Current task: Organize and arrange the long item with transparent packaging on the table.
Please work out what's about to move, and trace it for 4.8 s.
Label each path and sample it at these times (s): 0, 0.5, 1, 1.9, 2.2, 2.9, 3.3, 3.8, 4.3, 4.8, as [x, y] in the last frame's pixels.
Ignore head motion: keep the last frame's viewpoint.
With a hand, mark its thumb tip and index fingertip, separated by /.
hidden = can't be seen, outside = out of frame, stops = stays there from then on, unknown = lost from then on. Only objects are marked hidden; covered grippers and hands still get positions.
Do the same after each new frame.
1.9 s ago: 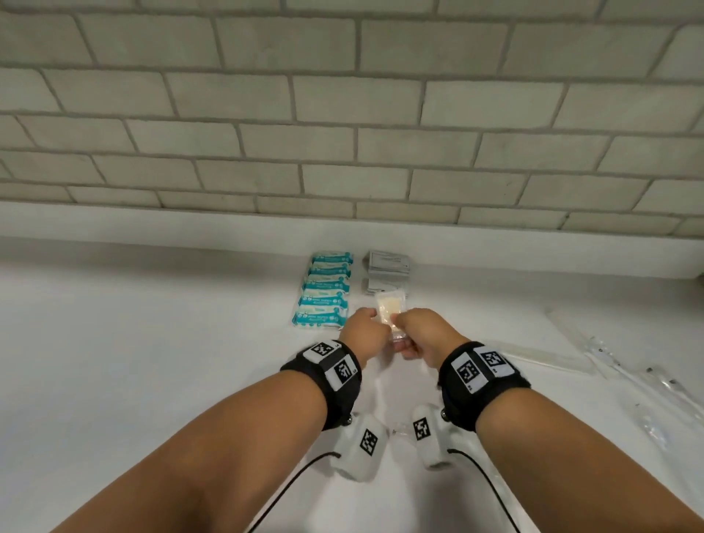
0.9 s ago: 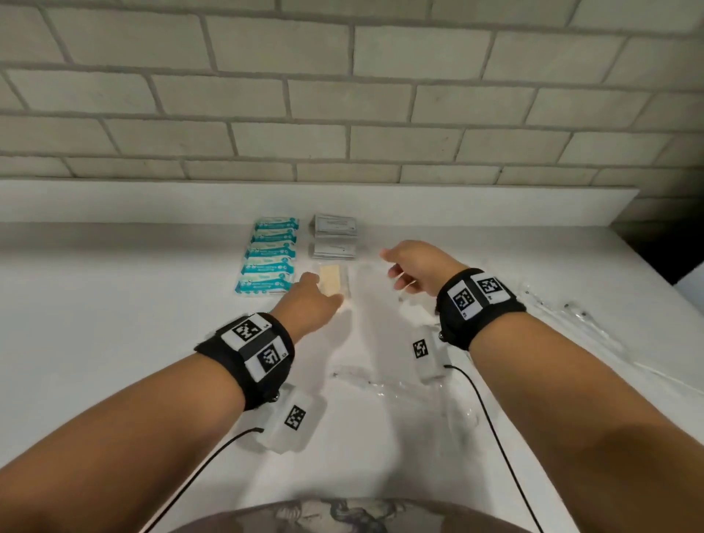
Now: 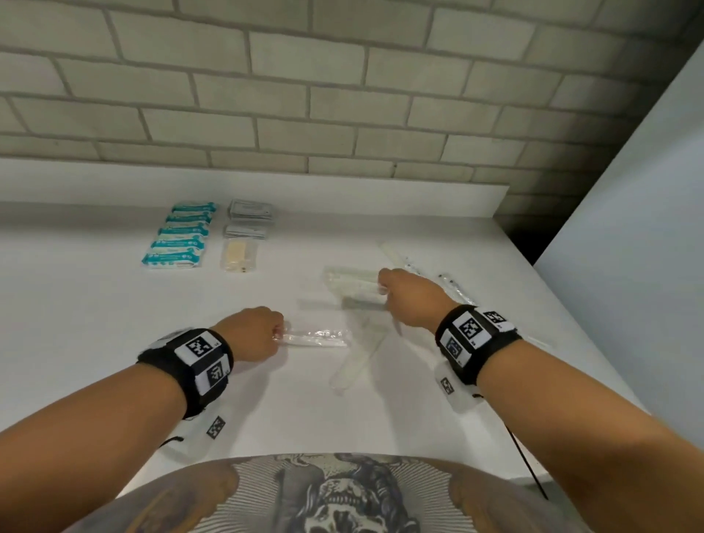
toothbrush in clear wrapper: hidden hidden hidden [412, 249] [362, 249] [349, 250] [323, 268] [332, 284] [323, 300] [304, 314]
toothbrush in clear wrapper: hidden hidden hidden hidden hidden [362, 259] [339, 257] [359, 277] [359, 293] [365, 307]
toothbrush in clear wrapper: hidden hidden hidden [444, 307] [430, 285] [386, 252] [396, 245] stops
left hand: [271, 341]/[279, 338] [368, 283]/[360, 288] [427, 283]/[437, 272] [404, 273]/[394, 278] [357, 276]/[350, 281] [365, 251]/[355, 263] [307, 279]/[321, 267] [315, 296]/[327, 278] [323, 305]/[323, 286] [312, 295]/[297, 291]
right hand: [396, 295]/[386, 294] [457, 330]/[457, 327] [477, 344]/[467, 340] [450, 314]/[462, 308] [435, 282]/[440, 285] [385, 243]/[396, 236] [362, 273]/[337, 265] [375, 280]/[364, 285] [375, 281]/[363, 286] [377, 279]/[369, 270]

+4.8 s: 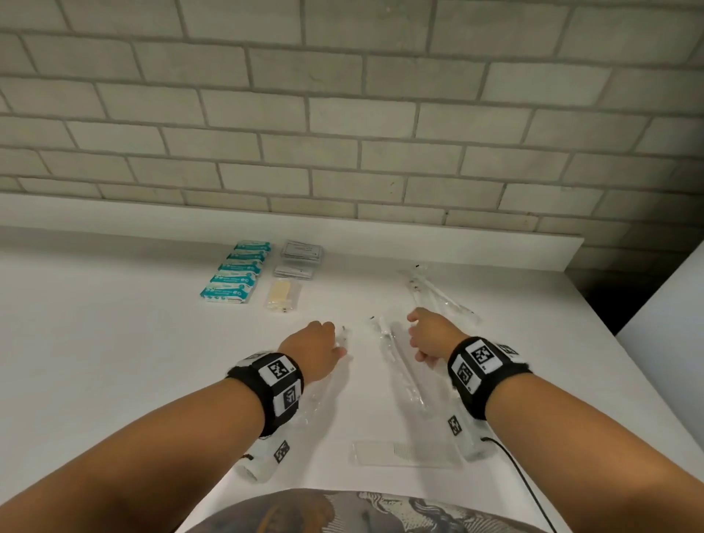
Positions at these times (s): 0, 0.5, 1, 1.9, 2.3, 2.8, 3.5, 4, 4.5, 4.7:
toothbrush in clear wrapper: [333, 363] [331, 339] [341, 302] [343, 277] stops
toothbrush in clear wrapper: [400, 363] [378, 336] [358, 303] [356, 276] stops
toothbrush in clear wrapper: [420, 296] [420, 296] [420, 296] [417, 290] [397, 295] [374, 276] stops
toothbrush in clear wrapper: [445, 296] [445, 296] [445, 296] [445, 296] [445, 296] [445, 296] [394, 288] [393, 278] [393, 273] [396, 285]
left hand: [343, 344]/[330, 338] [325, 373]/[340, 340] [331, 310]/[348, 282] [350, 300]/[357, 278] [353, 303]/[359, 279] [356, 303]/[361, 278] [371, 313]/[375, 283] stops
right hand: [414, 333]/[408, 322] [396, 366]/[374, 354] [364, 308]/[349, 282] [421, 307]/[424, 304] [400, 309]/[406, 308] [357, 292]/[368, 271] [405, 293]/[383, 279] [383, 296]/[398, 287] [397, 289]/[393, 285] [397, 284]/[390, 275]

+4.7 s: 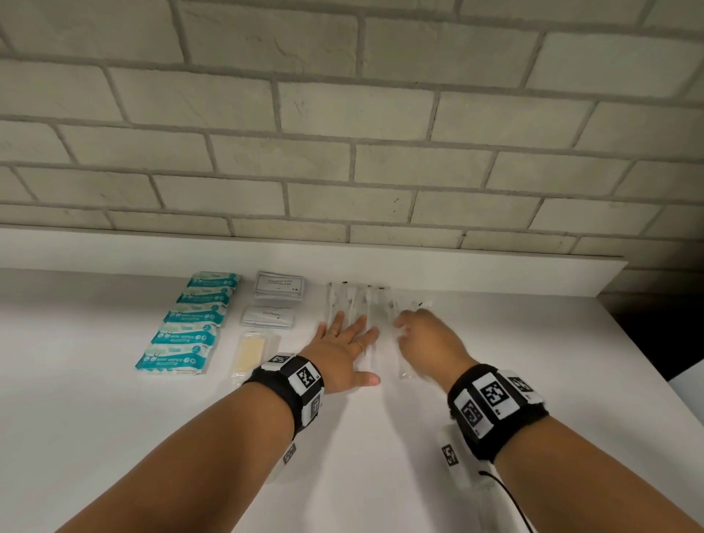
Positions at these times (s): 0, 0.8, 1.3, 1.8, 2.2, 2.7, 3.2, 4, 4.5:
white comb in clear wrapper: hidden hidden hidden [509, 530] [486, 524] outside outside [428, 493] [571, 434]
white comb in clear wrapper: hidden hidden hidden outside outside outside outside [448, 514] [575, 438]
white comb in clear wrapper: hidden hidden hidden hidden hidden [590, 511] outside [513, 435] [590, 424]
left hand: [378, 378]/[377, 326] [395, 381]/[395, 335] [394, 377]/[390, 326] [446, 454]/[487, 418] [455, 518]/[456, 480] outside outside [419, 511]/[397, 515] [571, 424]/[582, 445]
right hand: [406, 336]/[395, 320] [405, 330]/[407, 327] [413, 331]/[415, 318] [533, 440]/[533, 426] outside/[552, 513] outside/[613, 512] outside [545, 489]/[556, 462] [587, 423]/[577, 429]

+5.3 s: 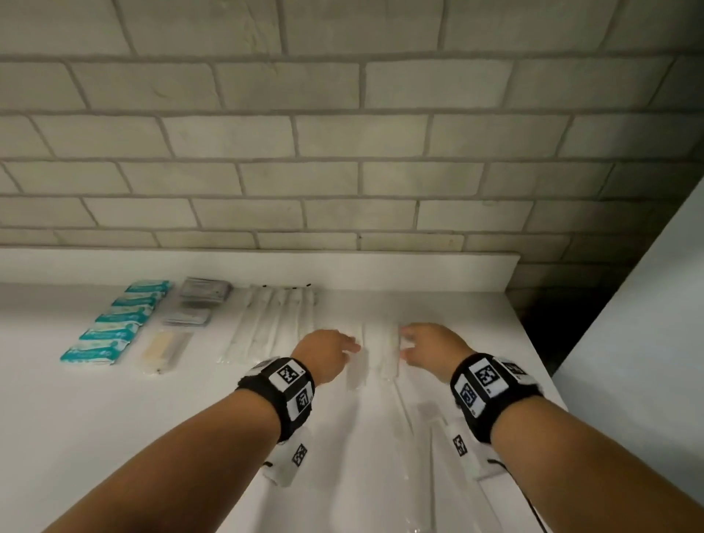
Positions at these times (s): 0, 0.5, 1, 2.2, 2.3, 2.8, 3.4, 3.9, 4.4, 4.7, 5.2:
white comb in clear wrapper: [355, 352] [324, 316] hidden hidden hidden hidden hidden hidden [368, 318] stops
white comb in clear wrapper: [367, 352] [354, 343] [356, 340] [379, 338] [379, 339] [379, 333] hidden hidden hidden hidden hidden
white comb in clear wrapper: [389, 349] [369, 326] [365, 331] [393, 349] [394, 346] [404, 329] [412, 316] stops
white comb in clear wrapper: [411, 451] [411, 451] [411, 451] [411, 451] [411, 451] [411, 451] [429, 408] [421, 368] [432, 327] [429, 329] [437, 336]
white comb in clear wrapper: [462, 478] [462, 478] [462, 478] [462, 478] [462, 478] [462, 478] [462, 478] [462, 478] [462, 478] [462, 478] [479, 417]
left hand: [344, 350]/[360, 343] [360, 347]/[361, 324] [359, 345]/[359, 324] [374, 339]/[376, 317] [380, 348]/[383, 326] [381, 352]/[382, 333] [382, 351]/[380, 334] [383, 351]/[382, 330] [417, 361]/[408, 337] stops
right hand: [400, 352]/[399, 334] [386, 344]/[374, 319] [378, 366]/[395, 350] [409, 345]/[405, 324] [402, 358]/[400, 333] [413, 342]/[404, 316] [447, 386]/[425, 368] [436, 366]/[443, 363] [448, 354]/[444, 350] [439, 361]/[444, 348] [461, 387]/[459, 346]

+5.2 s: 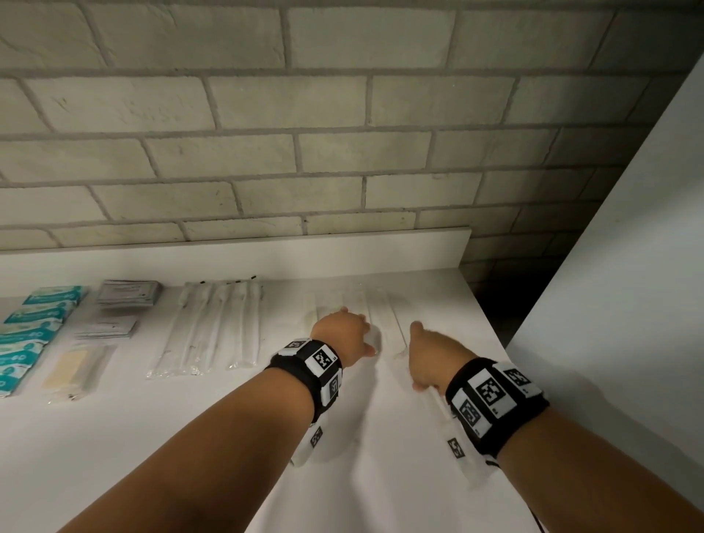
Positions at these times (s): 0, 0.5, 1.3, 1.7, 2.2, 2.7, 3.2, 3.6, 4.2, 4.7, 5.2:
white comb in clear wrapper: [385, 321] [385, 321] [385, 321] [385, 321] [384, 316] [383, 304] [384, 303] [384, 303] [381, 305] [387, 307] [387, 307]
white comb in clear wrapper: [438, 407] [443, 360] [429, 323] [424, 318] [413, 305] [413, 305] [413, 305] [413, 305] [413, 305] [415, 302] [412, 307]
left hand: [373, 346]/[365, 322] [401, 343]/[386, 313] [399, 345]/[393, 325] [381, 333]/[377, 300] [370, 344]/[365, 315] [349, 344]/[348, 316] [313, 346]/[313, 326] [313, 346]/[315, 321] [351, 347]/[357, 324] [397, 356]/[400, 328] [405, 360]/[407, 328]
right hand: [420, 371]/[416, 329] [447, 365]/[422, 324] [431, 339]/[417, 306] [421, 318]/[418, 290] [405, 339]/[393, 329] [387, 341]/[376, 334] [351, 346]/[349, 338] [348, 342]/[342, 325] [393, 329]/[382, 320] [434, 328]/[421, 323] [443, 333]/[418, 309]

